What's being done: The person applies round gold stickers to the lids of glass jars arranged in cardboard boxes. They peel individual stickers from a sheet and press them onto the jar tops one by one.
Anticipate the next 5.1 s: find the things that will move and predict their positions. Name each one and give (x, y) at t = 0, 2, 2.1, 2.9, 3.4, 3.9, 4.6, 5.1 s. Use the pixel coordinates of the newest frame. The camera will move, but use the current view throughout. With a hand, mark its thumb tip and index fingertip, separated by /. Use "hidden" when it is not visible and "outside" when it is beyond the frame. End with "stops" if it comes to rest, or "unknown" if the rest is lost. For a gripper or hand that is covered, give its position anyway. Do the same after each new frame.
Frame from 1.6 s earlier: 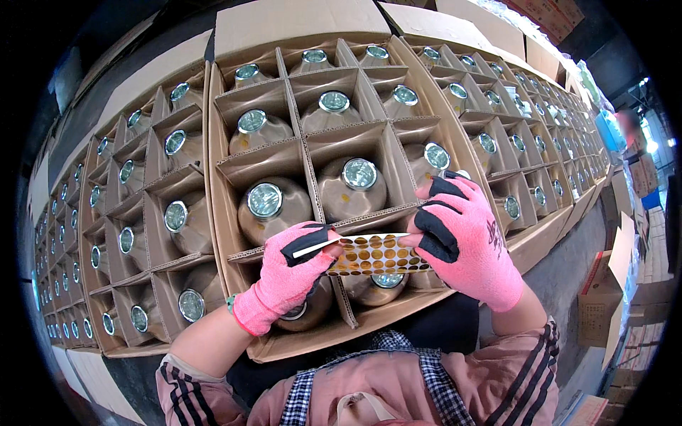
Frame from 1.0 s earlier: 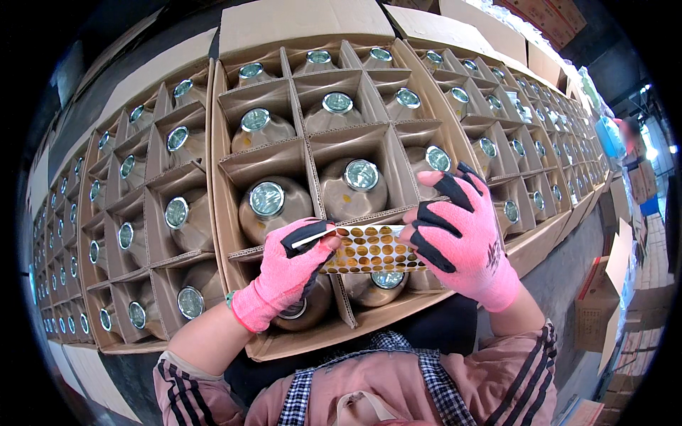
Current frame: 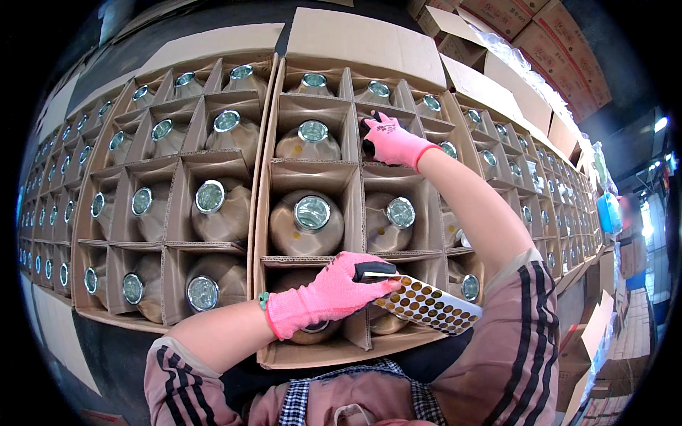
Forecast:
sheet of round gold stickers: (422, 304) (407, 272) (407, 272) (407, 280) (426, 284) (428, 287) (409, 278) (403, 282)
round gold sticker: hidden hidden hidden (434, 269) hidden hidden (437, 164) (437, 164)
left hand: (396, 288)/(394, 280) (380, 279)/(381, 264) (379, 279)/(381, 264) (376, 273)/(375, 260) (383, 274)/(380, 262) (381, 281)/(380, 271) (380, 272)/(377, 258) (379, 272)/(376, 258)
right hand: (376, 157)/(369, 144) (436, 272)/(444, 259) (436, 272)/(444, 259) (442, 286)/(442, 267) (446, 165)/(452, 157) (438, 161)/(432, 147) (429, 271)/(438, 256) (426, 267)/(435, 257)

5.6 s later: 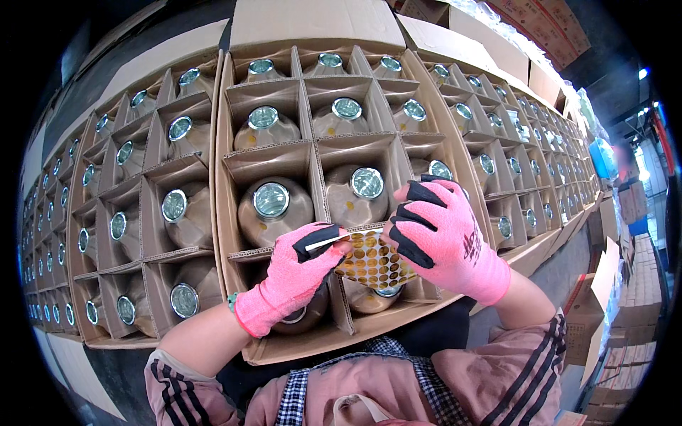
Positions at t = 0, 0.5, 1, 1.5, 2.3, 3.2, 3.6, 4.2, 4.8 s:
sheet of round gold stickers: (375, 258) (400, 257) (399, 258) (388, 255) (377, 252) (373, 255) (371, 254) (370, 253) (395, 253)
left hand: (346, 249)/(344, 238) (347, 249)/(343, 240) (350, 259)/(349, 247) (350, 262)/(347, 252) (348, 250)/(343, 235) (344, 244)/(343, 234) (343, 243)/(341, 236) (344, 239)/(343, 237) (351, 242)/(349, 240)
right hand: (409, 250)/(395, 228) (425, 87)/(427, 81) (385, 71)/(392, 65) (388, 73)/(383, 64) (385, 239)/(394, 217) (387, 235)/(386, 222) (383, 232)/(383, 213) (403, 247)/(385, 224) (352, 59)/(357, 53)

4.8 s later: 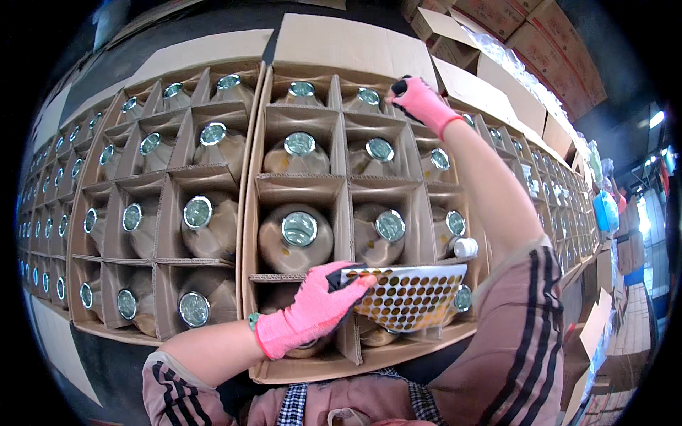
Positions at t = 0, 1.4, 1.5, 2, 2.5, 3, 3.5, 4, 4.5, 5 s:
sheet of round gold stickers: (409, 296) (388, 291) (391, 293) (388, 296) (399, 284) (388, 300) (377, 301) (400, 295) (389, 296) (104, 286)
left hand: (371, 282)/(367, 279) (368, 275)/(367, 267) (368, 275)/(367, 265) (365, 272)/(367, 264) (366, 265)/(369, 264) (382, 274)/(378, 271) (374, 269)/(373, 272) (378, 274)/(375, 269) (317, 268)/(312, 266) (66, 334)/(69, 317)
right hand: (388, 101)/(393, 95) (394, 273)/(397, 246) (396, 275)/(398, 250) (394, 270)/(399, 256) (396, 208)/(395, 190) (303, 98)/(306, 91) (296, 96)/(290, 90) (443, 267)/(453, 243) (411, 348)/(422, 328) (410, 358)/(416, 333)

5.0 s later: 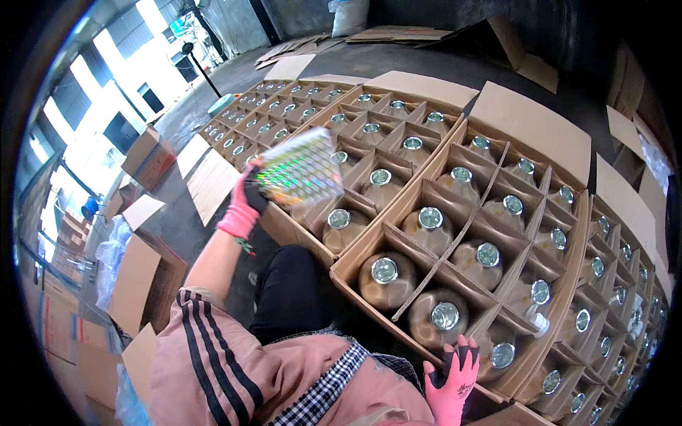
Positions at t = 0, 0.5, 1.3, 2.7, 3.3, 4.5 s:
sheet of round gold stickers: (300, 170) (248, 199) (225, 193) (252, 172) (246, 182) (246, 196)
left hand: (252, 166)/(263, 164) (223, 191)/(234, 190) (229, 168)/(230, 175) (229, 156)/(243, 152) (249, 168)/(256, 169) (246, 191)/(252, 196)
right hand: (428, 366)/(451, 349) (329, 285)/(343, 272) (323, 260)/(327, 257) (310, 252)/(319, 249) (253, 183)/(259, 183) (244, 204)/(247, 194)

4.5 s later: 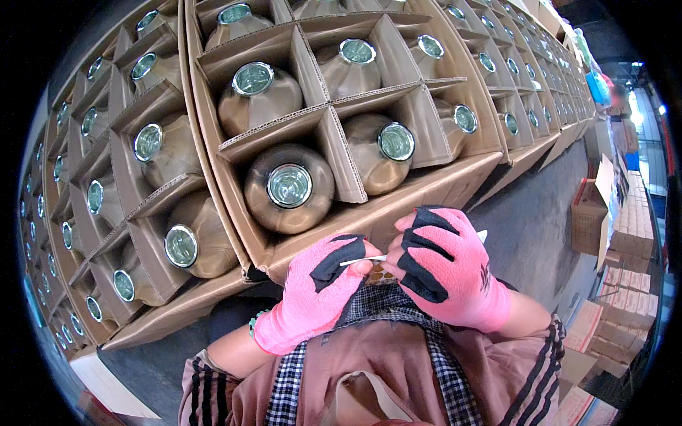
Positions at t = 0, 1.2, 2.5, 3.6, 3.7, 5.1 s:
sheet of round gold stickers: (382, 268) (420, 269) (376, 279) (416, 295) (416, 294) (383, 294)
round gold sticker: hidden hidden (372, 263) hidden hidden (379, 171)
left hand: (370, 267)/(372, 255) (371, 256)/(372, 254) (362, 279)/(356, 257) (385, 273)/(387, 267) (385, 273)/(387, 267) (368, 274)/(375, 260)
right hand: (405, 272)/(401, 259) (468, 134)/(467, 119) (387, 262)/(387, 248) (397, 166)/(393, 158) (396, 165)/(392, 157) (393, 275)/(387, 269)

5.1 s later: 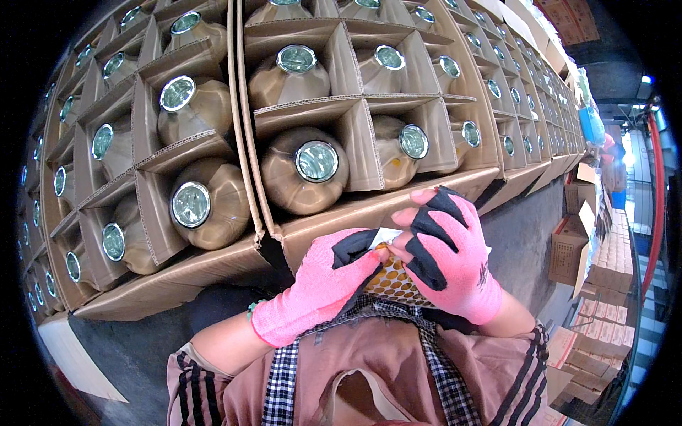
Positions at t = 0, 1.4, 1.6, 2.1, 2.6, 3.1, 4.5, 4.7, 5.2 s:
sheet of round gold stickers: (396, 273) (412, 237) (390, 210) (385, 193) (373, 182) (373, 182) (373, 177) (375, 178) (379, 181)
left hand: (382, 253)/(387, 244) (356, 210)/(359, 191) (343, 212)/(330, 177) (311, 208)/(295, 201) (308, 177)/(302, 171) (316, 183)/(306, 171) (311, 181)/(303, 170) (308, 178)/(301, 166) (312, 175)/(302, 164)
right hand: (408, 254)/(407, 244) (467, 229)/(485, 181) (443, 204)/(456, 158) (431, 172)/(428, 161) (418, 169)/(417, 152) (418, 160)/(413, 146) (423, 159)/(424, 152) (430, 159)/(428, 150) (432, 162)/(438, 148)

